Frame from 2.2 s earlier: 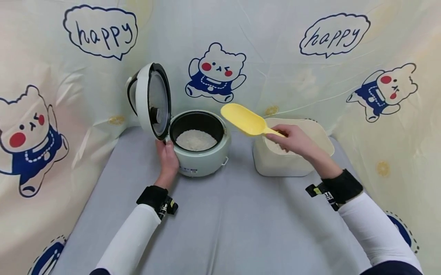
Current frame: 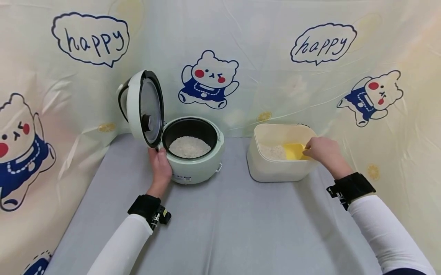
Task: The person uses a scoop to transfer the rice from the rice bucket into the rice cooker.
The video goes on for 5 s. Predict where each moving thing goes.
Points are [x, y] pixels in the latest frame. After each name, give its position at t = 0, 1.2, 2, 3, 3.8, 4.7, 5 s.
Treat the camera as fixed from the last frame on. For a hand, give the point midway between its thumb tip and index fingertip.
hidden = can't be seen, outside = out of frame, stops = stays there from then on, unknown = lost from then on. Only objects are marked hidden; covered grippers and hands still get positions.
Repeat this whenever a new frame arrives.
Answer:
yellow plastic scoop: [297, 152] [284, 153] [284, 153] [281, 152] [288, 143] [278, 131] [253, 127]
right hand: [299, 153] [288, 153] [293, 158] [289, 160] [302, 154] [293, 147] [269, 141]

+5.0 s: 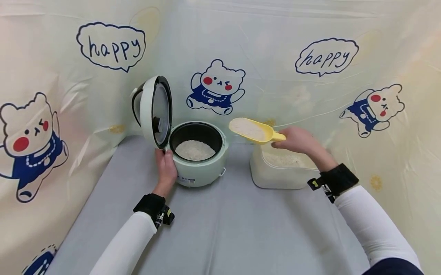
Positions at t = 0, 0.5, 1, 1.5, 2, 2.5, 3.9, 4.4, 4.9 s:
yellow plastic scoop: [257, 132] [227, 131] [223, 130] [220, 130] [218, 129] [218, 126] [222, 126] [243, 130] [292, 140]
right hand: [272, 146] [244, 138] [239, 133] [236, 132] [234, 129] [233, 125] [242, 127] [257, 144] [303, 157]

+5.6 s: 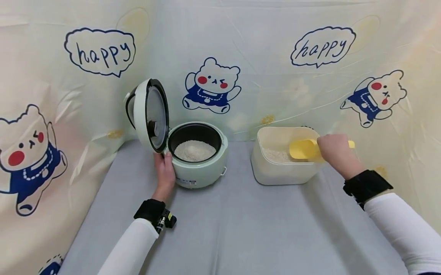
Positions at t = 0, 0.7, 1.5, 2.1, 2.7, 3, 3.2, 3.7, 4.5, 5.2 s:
yellow plastic scoop: [309, 150] [303, 156] [298, 157] [293, 152] [298, 134] [284, 131] [271, 130] [235, 126] [206, 133] [217, 135]
right hand: [319, 151] [310, 156] [303, 160] [302, 156] [305, 148] [292, 144] [279, 141] [250, 136] [224, 138] [235, 144]

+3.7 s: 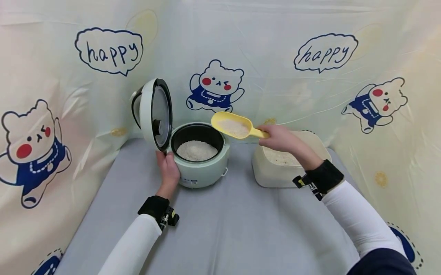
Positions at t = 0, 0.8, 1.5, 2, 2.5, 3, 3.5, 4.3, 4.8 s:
yellow plastic scoop: [238, 127] [209, 134] [220, 136] [267, 132] [304, 150] [299, 156] [292, 158] [283, 157] [284, 155]
right hand: [252, 137] [227, 139] [237, 145] [278, 147] [314, 156] [309, 159] [301, 161] [288, 164] [290, 162]

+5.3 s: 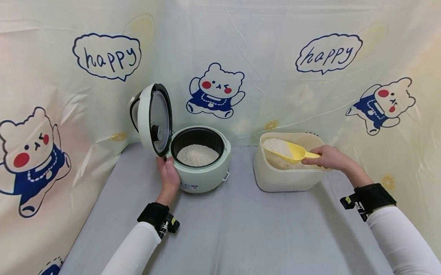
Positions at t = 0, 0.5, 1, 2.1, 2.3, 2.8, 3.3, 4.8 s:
yellow plastic scoop: [290, 152] [291, 143] [275, 137] [226, 132] [224, 132] [223, 128] [215, 124] [293, 144]
right hand: [300, 163] [298, 157] [284, 151] [241, 138] [239, 137] [237, 133] [227, 127] [303, 153]

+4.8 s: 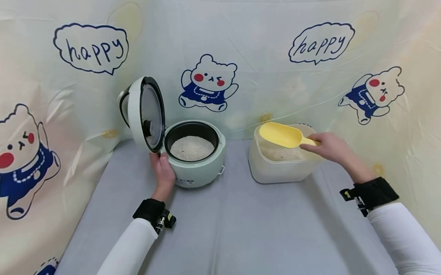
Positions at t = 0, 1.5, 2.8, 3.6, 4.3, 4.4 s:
yellow plastic scoop: [287, 136] [282, 154] [289, 134] [238, 126] [216, 122] [216, 121]
right hand: [296, 145] [289, 160] [301, 149] [251, 135] [229, 125] [229, 124]

